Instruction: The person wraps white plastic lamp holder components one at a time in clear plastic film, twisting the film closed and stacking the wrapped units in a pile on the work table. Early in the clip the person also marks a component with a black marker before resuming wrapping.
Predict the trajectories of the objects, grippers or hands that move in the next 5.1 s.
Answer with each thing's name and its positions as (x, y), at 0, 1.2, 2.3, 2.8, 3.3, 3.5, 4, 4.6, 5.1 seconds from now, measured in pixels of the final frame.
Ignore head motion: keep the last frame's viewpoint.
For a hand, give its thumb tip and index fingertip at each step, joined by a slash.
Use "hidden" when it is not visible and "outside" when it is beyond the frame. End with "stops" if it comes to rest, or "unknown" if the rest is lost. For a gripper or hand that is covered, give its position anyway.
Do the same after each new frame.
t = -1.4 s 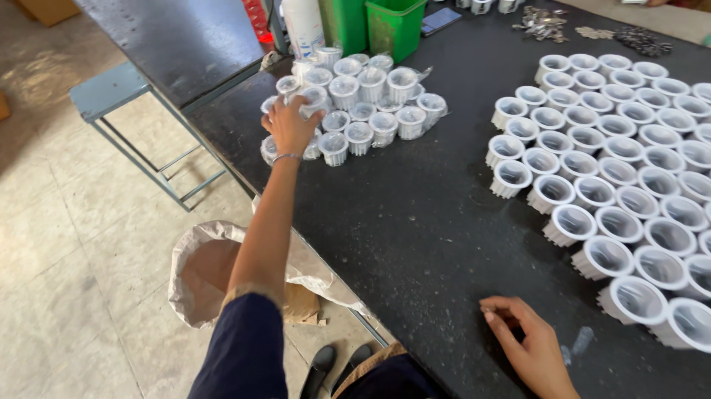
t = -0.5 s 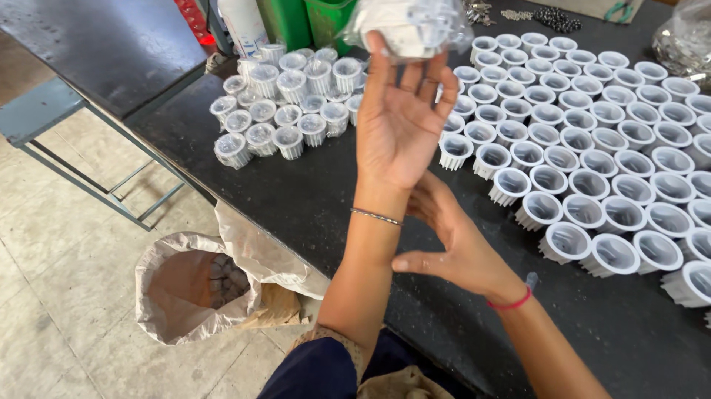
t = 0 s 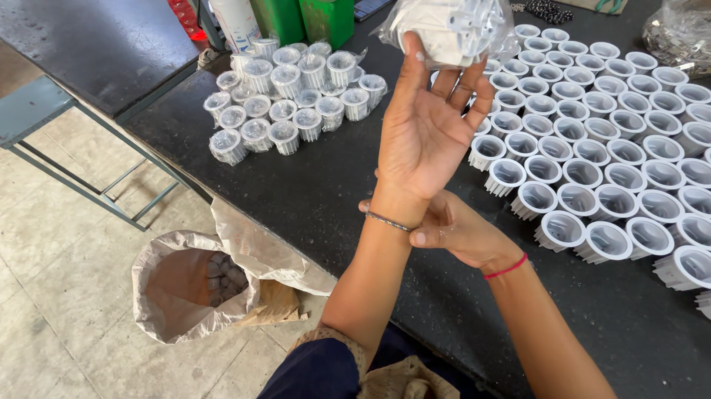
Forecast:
white ribbed lamp holder: (447, 29) (450, 130) (484, 218) (467, 206) (458, 213) (453, 193) (433, 177) (439, 189) (438, 189)
clear plastic wrapper: (455, 29) (451, 128) (484, 220) (477, 207) (488, 213) (476, 188) (465, 189) (453, 187) (469, 196)
left hand: (409, 61)/(429, 34) (435, 117)/(444, 120) (476, 177)/(492, 206) (462, 159)/(471, 187) (473, 173)/(472, 197) (453, 153)/(458, 174) (431, 136)/(435, 155) (439, 150)/(446, 164) (439, 152)/(445, 167)
right hand: (415, 243)/(382, 183) (497, 207)/(487, 197) (492, 227)/(500, 216) (505, 219)/(514, 215) (539, 211)/(549, 207) (521, 210)/(542, 202) (511, 219)/(519, 217) (492, 226)/(513, 204) (498, 234)/(492, 220)

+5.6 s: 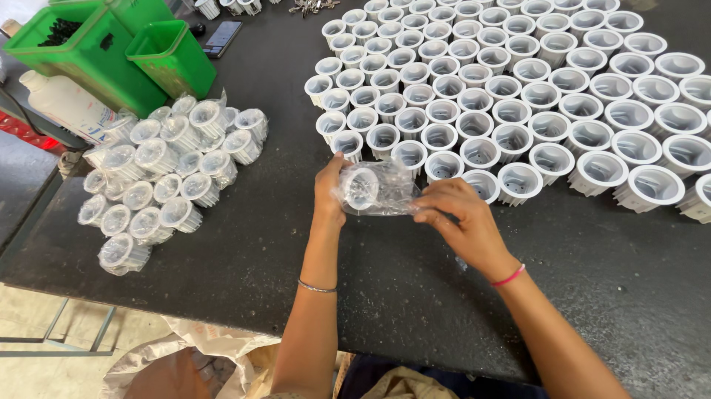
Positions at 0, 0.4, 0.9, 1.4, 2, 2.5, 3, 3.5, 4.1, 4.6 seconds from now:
white ribbed lamp holder: (360, 187) (380, 198) (395, 199) (405, 196) (424, 186) (424, 189) (425, 197) (421, 188) (407, 178) (407, 171)
clear plastic wrapper: (383, 188) (401, 206) (421, 209) (418, 211) (344, 203) (391, 262) (396, 269) (397, 259) (396, 243) (392, 244)
left hand: (338, 154)/(353, 166) (365, 160)/(377, 177) (380, 160)/(388, 177) (381, 164)/(384, 177) (317, 150)/(319, 149) (408, 199)/(415, 189) (422, 218)/(418, 194) (414, 203)/(409, 177) (399, 179)/(403, 174) (389, 169)/(407, 171)
right hand: (418, 218)/(415, 204) (422, 217)/(404, 205) (412, 218)/(413, 206) (418, 213)/(417, 210) (452, 185)/(438, 188) (445, 188)/(434, 178) (441, 194)/(430, 181) (438, 191)/(441, 188) (442, 197)/(454, 199) (443, 196)/(438, 178)

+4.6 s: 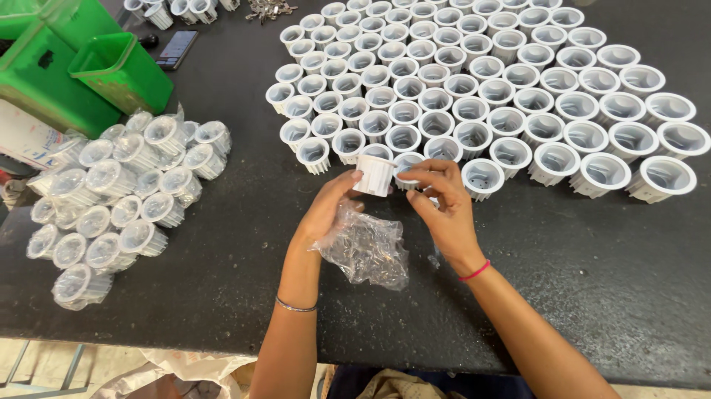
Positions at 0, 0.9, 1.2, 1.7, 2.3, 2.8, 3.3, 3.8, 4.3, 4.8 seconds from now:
white ribbed lamp holder: (374, 175) (373, 184) (380, 182) (375, 188) (626, 120) (375, 200) (333, 172) stops
clear plastic wrapper: (367, 248) (369, 256) (369, 260) (359, 263) (358, 238) (254, 176) (252, 166) (369, 180) (216, 200) hidden
left hand: (357, 174)/(375, 174) (358, 177)/(386, 186) (362, 180)/(391, 191) (356, 183)/(381, 195) (342, 171)/(359, 174) (209, 178)/(217, 165) (205, 183)/(213, 173) (351, 193)/(348, 154) (201, 220)/(183, 196) (151, 378)/(148, 387)
right hand: (411, 197)/(404, 180) (404, 191)/(397, 176) (409, 185)/(402, 176) (395, 188)/(390, 184) (630, 121)/(641, 121) (384, 206)/(387, 197) (335, 210)/(332, 178) (373, 189)/(379, 170) (366, 220)/(363, 203) (334, 271)/(331, 264)

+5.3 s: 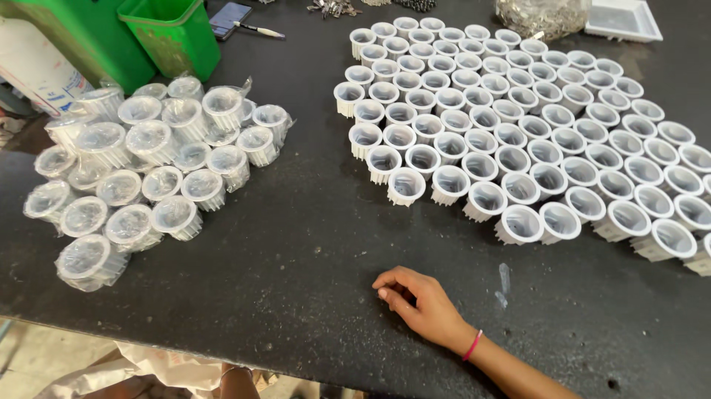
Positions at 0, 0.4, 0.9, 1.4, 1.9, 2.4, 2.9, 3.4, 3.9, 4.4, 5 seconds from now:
white ribbed lamp holder: (150, 143) (150, 143) (150, 143) (150, 143) (150, 143) (148, 142) (272, 134) (331, 168) (339, 171) (432, 218) (460, 235)
clear plastic wrapper: (150, 143) (150, 143) (150, 143) (150, 143) (150, 143) (148, 142) (272, 134) (330, 165) (339, 168) (432, 218) (460, 235)
left hand: (243, 315)/(235, 322) (256, 320)/(249, 324) (246, 308)/(239, 307) (125, 334)/(116, 337) (142, 156)/(93, 126) (167, 136)/(144, 127) (240, 134)/(256, 130) (299, 157)/(329, 150) (311, 155)/(335, 153) (427, 188)/(433, 196) (490, 243)/(471, 220)
right hand: (382, 293)/(379, 288) (384, 295)/(381, 289) (373, 288)/(367, 261) (399, 275)/(377, 242) (409, 294)/(397, 292) (407, 297)/(397, 297) (406, 296)/(398, 296) (411, 301)/(403, 301) (458, 245)/(435, 226) (463, 247)/(462, 228) (464, 249)/(460, 249)

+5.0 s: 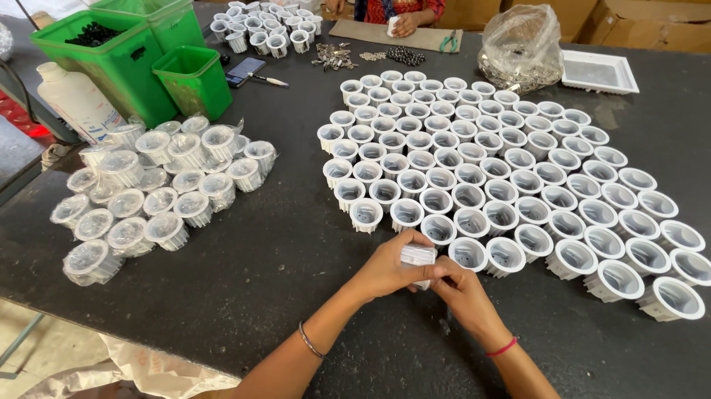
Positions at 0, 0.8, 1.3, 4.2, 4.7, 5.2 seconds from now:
white ribbed lamp holder: (418, 264) (410, 261) (391, 255) hidden (377, 255) (387, 258)
clear plastic wrapper: (418, 264) (412, 262) (420, 249) (401, 237) (387, 247) (395, 244)
left hand: (437, 271)/(430, 251) (428, 246)/(416, 244) (391, 217)/(395, 236) unknown
right hand: (428, 280)/(425, 280) (426, 274)/(419, 276) (480, 240)/(472, 246) (407, 269)/(402, 270) (404, 285)/(425, 232) (397, 275)/(393, 259)

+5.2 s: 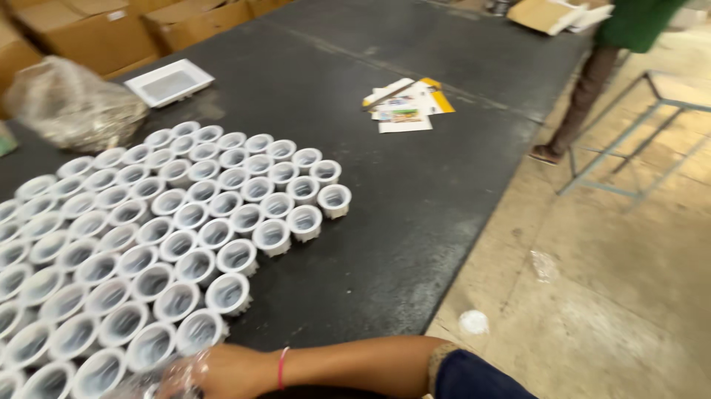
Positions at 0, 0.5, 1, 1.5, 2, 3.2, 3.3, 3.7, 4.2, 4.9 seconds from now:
white ribbed lamp holder: outside outside (209, 287) (274, 274) (269, 272) (269, 272) (269, 272) hidden hidden hidden
clear plastic wrapper: (161, 380) outside outside outside outside (133, 375) outside outside hidden hidden
left hand: (118, 369)/(117, 364) outside outside outside outside outside/(122, 385) (160, 396)/(94, 385) outside outside outside
right hand: outside outside/(170, 396) (223, 272)/(226, 267) (298, 274)/(290, 268) (283, 215)/(281, 213) (177, 368)/(153, 351) outside/(142, 382) outside outside (305, 372)/(296, 370)

